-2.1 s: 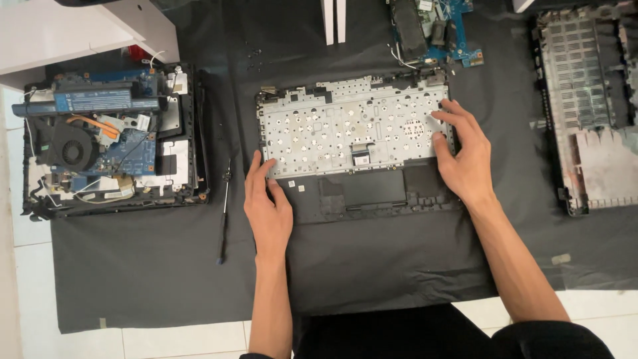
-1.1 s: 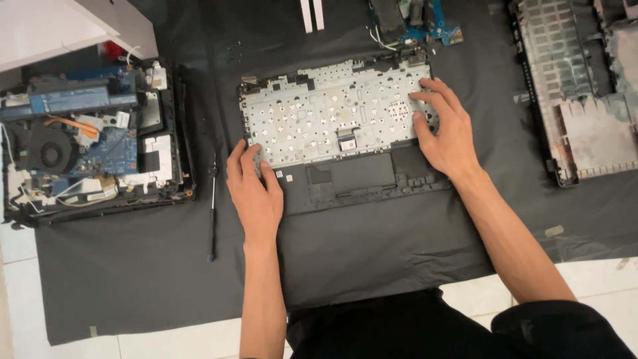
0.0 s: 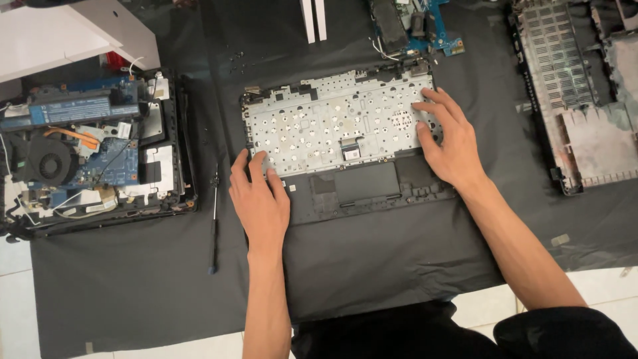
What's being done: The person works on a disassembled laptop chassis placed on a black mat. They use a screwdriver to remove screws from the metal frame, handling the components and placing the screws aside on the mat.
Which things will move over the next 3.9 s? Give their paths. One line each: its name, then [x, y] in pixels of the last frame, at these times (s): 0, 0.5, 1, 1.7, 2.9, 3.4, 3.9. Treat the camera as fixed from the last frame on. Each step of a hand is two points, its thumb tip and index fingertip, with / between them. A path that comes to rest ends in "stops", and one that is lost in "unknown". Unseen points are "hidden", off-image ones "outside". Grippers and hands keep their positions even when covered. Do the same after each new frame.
screwdriver with black and blue handle: [214, 219] [214, 219] [214, 219] [214, 219] [283, 157] [331, 136] [336, 135]
left hand: [270, 173]/[262, 155] [270, 172]/[261, 154] [278, 175]/[265, 153] [281, 177]/[266, 152] [270, 159]/[264, 151] [323, 141]/[319, 130] [326, 139]/[324, 129]
right hand: [421, 126]/[416, 107] [419, 128]/[415, 109] [420, 128]/[415, 109] [417, 138]/[414, 118] [381, 165]/[376, 130] [384, 156]/[382, 144] [393, 153]/[391, 148]

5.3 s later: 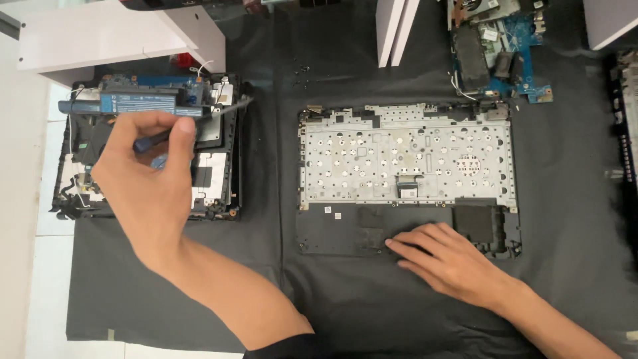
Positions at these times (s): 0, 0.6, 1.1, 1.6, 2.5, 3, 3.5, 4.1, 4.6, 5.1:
screwdriver with black and blue handle: [199, 122] [265, 91] [262, 111] [391, 185] [406, 185] [412, 185] [442, 151] [566, 57] [560, 56] [587, 72]
left hand: [186, 118]/[173, 119] [258, 86]/[248, 91] [251, 103]/[246, 107] [362, 184]/[366, 171] [372, 179]/[375, 170] [381, 179]/[382, 168] [417, 137]/[415, 132] [584, 21]/[542, 34] [573, 27]/[538, 37] [577, 63]/[575, 51]
right hand: [403, 270]/[389, 243] [405, 270]/[394, 249] [424, 243]/[418, 221] [444, 230]/[433, 214] [452, 232]/[451, 227] [454, 224]/[454, 221] [469, 196]/[476, 168] [508, 140]/[511, 118] stops

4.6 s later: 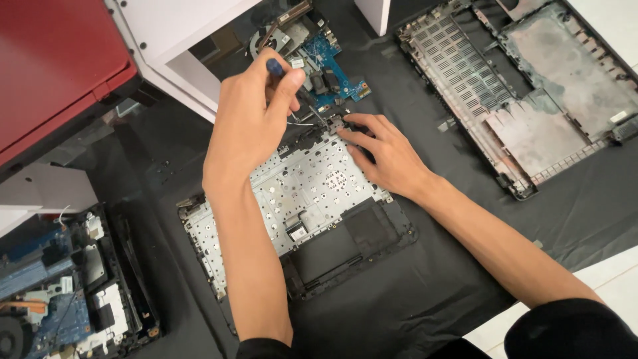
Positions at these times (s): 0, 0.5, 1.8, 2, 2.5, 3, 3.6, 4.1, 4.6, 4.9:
screwdriver with black and blue handle: [303, 98] [313, 108] hidden hidden [270, 164] [85, 245] [66, 237] [66, 234] [95, 212] [92, 214]
left hand: [301, 73]/[290, 85] [314, 99]/[304, 93] [303, 102]/[305, 89] [294, 106]/[305, 87] [255, 162]/[247, 159] [71, 253]/[62, 251] [40, 246]/[41, 248] [41, 244]/[43, 246] [80, 215]/[83, 218] [77, 218]/[77, 221]
right hand: [350, 151]/[339, 133] [351, 152]/[340, 133] [351, 151]/[340, 132] [351, 151]/[341, 131] [337, 172]/[330, 149] [285, 196]/[282, 188] [184, 165]/[177, 162] [192, 163]/[177, 159] [191, 164]/[179, 159] [221, 183]/[213, 171]

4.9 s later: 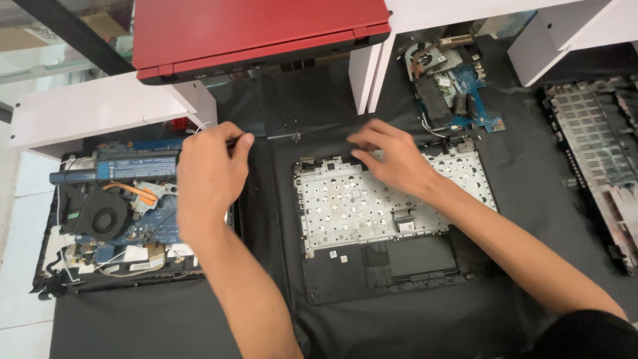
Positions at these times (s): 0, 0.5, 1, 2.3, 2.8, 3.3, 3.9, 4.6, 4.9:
screwdriver with black and blue handle: [259, 139] [382, 182] [407, 183] [420, 194] [420, 191] [424, 192] [433, 192] [435, 195] [421, 167]
left hand: [250, 137]/[243, 140] [366, 179]/[363, 170] [393, 180]/[390, 172] [405, 189]/[402, 183] [406, 187]/[402, 181] [415, 192]/[409, 184] [420, 192]/[416, 186] [427, 195]/[417, 190] [413, 170]/[404, 164]
right hand: [355, 155]/[353, 142] [422, 213]/[417, 199] [438, 215]/[436, 206] [436, 224]/[445, 220] [437, 223]/[446, 219] [440, 218]/[447, 213] [442, 216]/[454, 214] [441, 215]/[454, 211] [461, 198]/[475, 171]

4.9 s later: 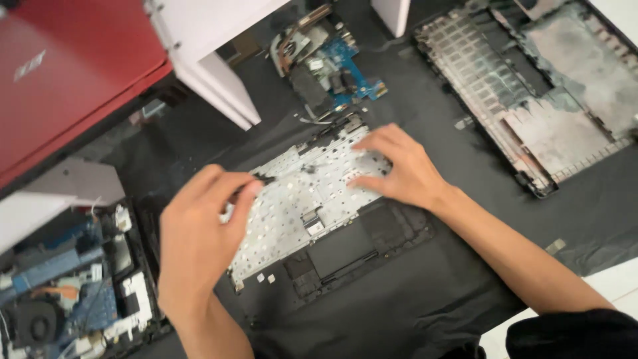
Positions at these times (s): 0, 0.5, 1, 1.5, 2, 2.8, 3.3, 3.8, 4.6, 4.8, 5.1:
screwdriver with black and blue handle: [267, 179] [307, 116] [317, 111] hidden hidden hidden [297, 106] [244, 183] [70, 230] stops
left hand: [257, 188]/[249, 183] [301, 108]/[291, 109] [314, 105]/[305, 106] [321, 104]/[310, 88] [331, 99]/[320, 96] [333, 98]/[334, 90] [285, 109]/[289, 99] [227, 188]/[217, 184] [50, 242]/[45, 237] [54, 238]/[52, 234] [52, 238]/[51, 234]
right hand: [353, 182]/[357, 150] [364, 150]/[352, 129] [363, 148]/[350, 128] [363, 148]/[351, 129] [363, 149]/[350, 129] [365, 148]/[352, 130] [358, 152]/[354, 125] [353, 168]/[341, 161] [191, 169]/[187, 166] [189, 170]/[177, 166] [201, 159]/[185, 154]

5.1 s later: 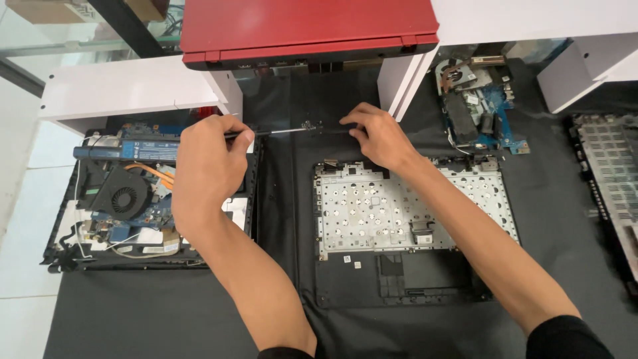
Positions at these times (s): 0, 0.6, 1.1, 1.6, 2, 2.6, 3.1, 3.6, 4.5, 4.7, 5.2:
screwdriver with black and blue handle: [263, 133] [264, 132] [270, 139] [284, 132] [286, 132] [293, 130] [334, 136] [428, 184] [475, 167] [494, 149] [512, 143]
left hand: [248, 135]/[245, 131] [249, 133]/[246, 131] [258, 136]/[253, 134] [275, 129]/[269, 129] [276, 128]/[271, 127] [280, 124]/[275, 124] [323, 132]/[316, 131] [421, 175]/[411, 175] [474, 168]/[465, 162] [492, 146]/[478, 142] [519, 134]/[503, 130]
right hand: [353, 132]/[343, 121] [344, 138]/[343, 133] [342, 139]/[343, 136] [344, 139]/[341, 133] [344, 140]/[341, 132] [353, 139]/[351, 131] [391, 153]/[394, 146] [448, 223]/[455, 215] [489, 209]/[501, 189] [496, 196]/[502, 175] [492, 195]/[495, 175]

